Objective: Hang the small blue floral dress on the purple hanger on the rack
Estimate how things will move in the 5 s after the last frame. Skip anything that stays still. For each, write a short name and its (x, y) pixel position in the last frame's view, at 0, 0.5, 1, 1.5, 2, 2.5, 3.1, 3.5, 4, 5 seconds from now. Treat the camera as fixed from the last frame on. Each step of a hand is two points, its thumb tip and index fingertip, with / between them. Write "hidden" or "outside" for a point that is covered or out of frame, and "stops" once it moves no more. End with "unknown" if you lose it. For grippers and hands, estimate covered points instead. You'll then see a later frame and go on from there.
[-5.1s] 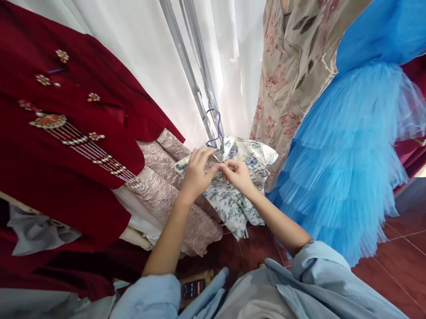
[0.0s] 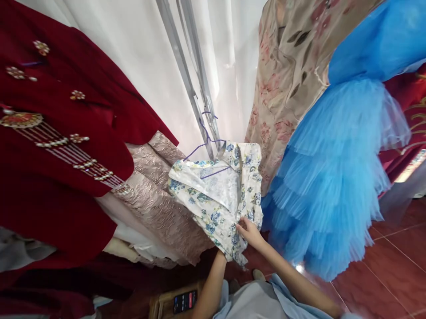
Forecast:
small white dress with blue flowers: (223, 202) (219, 202) (223, 193) (226, 191) (212, 185) (231, 230) (232, 220) (210, 201) (247, 185) (250, 191)
right hand: (237, 226)/(237, 225) (227, 221)/(231, 228) (205, 144)/(208, 152) (213, 156)/(219, 165) (231, 218)/(231, 221) (220, 223)/(222, 225) (224, 156)/(224, 155) (239, 151)/(245, 151) (245, 151)/(248, 149) (243, 153)/(246, 152)

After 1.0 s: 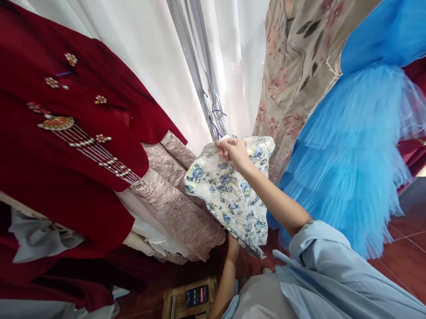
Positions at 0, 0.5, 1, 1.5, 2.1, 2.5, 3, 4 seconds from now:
small white dress with blue flowers: (233, 188) (237, 185) (222, 181) (242, 224) (242, 214) (221, 196) (256, 180) (259, 187)
purple wire hanger: (218, 131) (218, 131) (218, 131) (218, 131) (218, 131) (218, 131) (220, 153) (223, 148)
left hand: (227, 217)/(228, 218) (230, 147)/(230, 153) (180, 133)/(182, 141) (231, 189)/(235, 196) (205, 217)/(210, 215) (174, 175)/(174, 177) (194, 169)/(192, 173) (257, 211)/(252, 208)
right hand: (215, 140)/(218, 148) (223, 152)/(228, 160) (240, 214)/(241, 217) (230, 218)/(233, 220) (233, 152)/(233, 152) (248, 146)/(254, 147) (253, 146)/(256, 145) (252, 148)/(255, 147)

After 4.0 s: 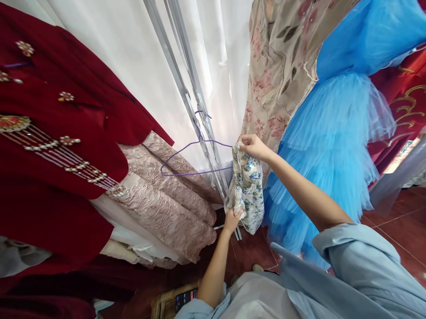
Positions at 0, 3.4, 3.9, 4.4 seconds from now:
small white dress with blue flowers: (246, 188) (212, 193) (220, 189) (218, 193)
right hand: (237, 150)/(240, 149) (224, 223)/(231, 229) (209, 138)/(214, 144) (209, 142)/(215, 150)

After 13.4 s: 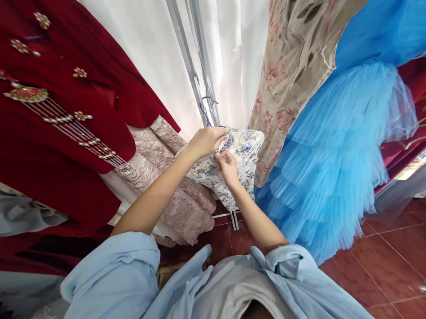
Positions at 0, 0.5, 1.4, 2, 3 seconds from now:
small white dress with blue flowers: (226, 173) (219, 166) (233, 190) (245, 190) (216, 176)
left hand: (225, 138)/(225, 141) (220, 120)/(220, 122) (210, 176)/(215, 185) (214, 201)/(219, 201) (184, 137)/(181, 132)
right hand: (216, 152)/(221, 160) (220, 170)/(224, 175) unknown

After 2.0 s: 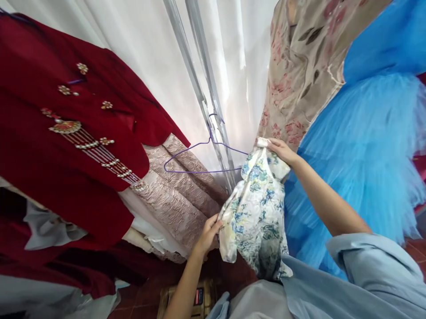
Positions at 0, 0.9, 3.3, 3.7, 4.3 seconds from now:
small white dress with blue flowers: (256, 208) (225, 192) (237, 190) (233, 191) (229, 190)
left hand: (224, 220)/(229, 219) (194, 154)/(191, 149) unknown
right hand: (262, 146)/(262, 151) (244, 148)/(249, 154) (243, 229)/(250, 234) (244, 232)/(248, 229) (231, 242)/(234, 243)

